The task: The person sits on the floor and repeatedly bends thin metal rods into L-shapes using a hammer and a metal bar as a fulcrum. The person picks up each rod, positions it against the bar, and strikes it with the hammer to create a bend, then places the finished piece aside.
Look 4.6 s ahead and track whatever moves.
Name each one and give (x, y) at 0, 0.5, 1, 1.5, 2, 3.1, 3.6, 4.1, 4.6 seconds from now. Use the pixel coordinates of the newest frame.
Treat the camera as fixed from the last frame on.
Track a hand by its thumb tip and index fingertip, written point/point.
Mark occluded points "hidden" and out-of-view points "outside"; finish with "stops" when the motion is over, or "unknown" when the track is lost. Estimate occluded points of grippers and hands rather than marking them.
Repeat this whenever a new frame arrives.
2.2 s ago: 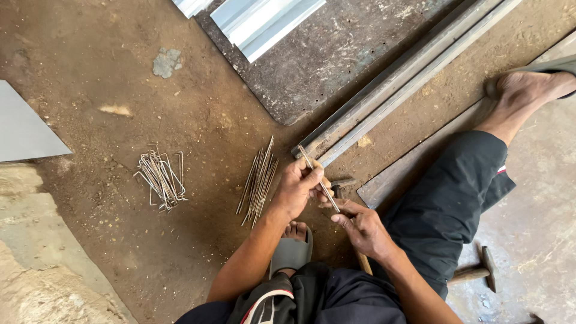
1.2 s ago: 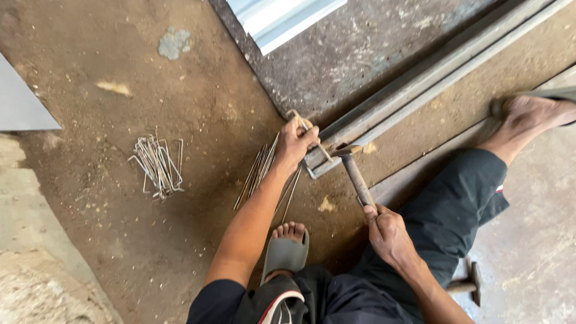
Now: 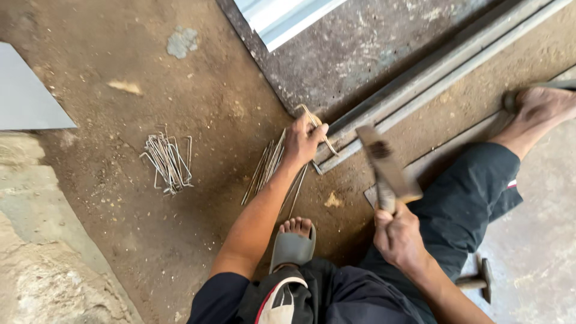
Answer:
wooden-handled hammer with a slim head: (387, 198) (365, 172) (360, 178) (374, 203) (361, 214) stops
small bunch of thin metal rods with bent ends: (318, 131) (318, 128) (316, 126) (284, 130) (206, 150) hidden hidden hidden hidden
small bunch of thin metal rods: hidden hidden hidden hidden hidden hidden hidden (326, 160) (346, 181)
left hand: (325, 125)/(319, 124) (328, 126)/(318, 123) (327, 126)/(316, 121) (288, 122)/(285, 128) (210, 138)/(206, 135) (264, 169)/(260, 171) (256, 170)/(254, 170) (317, 175)/(317, 181) (330, 199)/(328, 195)
right hand: (379, 202)/(380, 197) (369, 197)/(373, 206) (367, 202)/(371, 209) (377, 216)/(378, 242) (353, 229)/(367, 241) (346, 224)/(364, 234) (342, 223)/(358, 233) (329, 168)/(325, 158) (356, 166)/(345, 167)

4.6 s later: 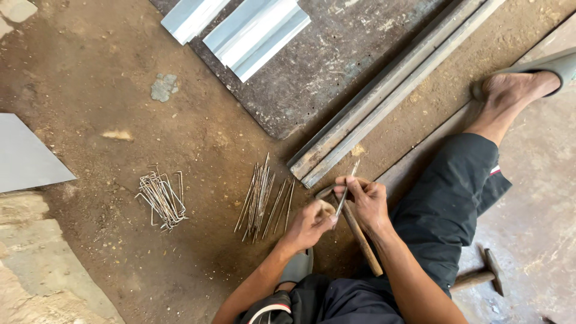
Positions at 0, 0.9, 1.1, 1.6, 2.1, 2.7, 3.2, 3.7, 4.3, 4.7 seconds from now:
wooden-handled hammer with a slim head: (355, 229) (355, 229) (355, 229) (355, 229) (362, 225) (362, 197) (354, 192) (372, 200) (359, 189) (357, 191)
small bunch of thin metal rods: (345, 193) (329, 189) (330, 191) (327, 195) (303, 147) (310, 148) (311, 145) (309, 144) stops
left hand: (332, 214)/(330, 210) (327, 180)/(328, 182) (325, 180)/(326, 181) (321, 182)/(322, 183) (301, 134)/(300, 136) (309, 137)/(307, 139) (311, 137)/(309, 139) (310, 136)/(307, 139) stops
right hand: (352, 177)/(341, 180) (345, 208)/(342, 223) (343, 210)/(337, 220) (348, 230)/(347, 222) (361, 235)/(371, 251) (380, 221)/(382, 231) (371, 216)/(379, 226) (379, 210)/(380, 212) (372, 209)/(375, 215) (368, 209)/(373, 214)

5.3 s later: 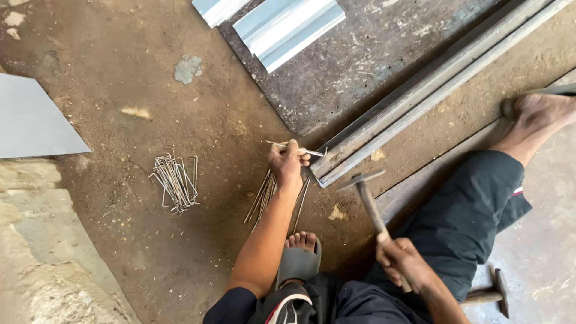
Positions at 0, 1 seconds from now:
wooden-handled hammer with a slim head: (379, 225) (367, 226)
small bunch of thin metal rods: (296, 148) (344, 204)
left hand: (294, 140)/(293, 146) (337, 199)/(341, 200)
right hand: (379, 232)/(387, 260) (362, 200)/(360, 207)

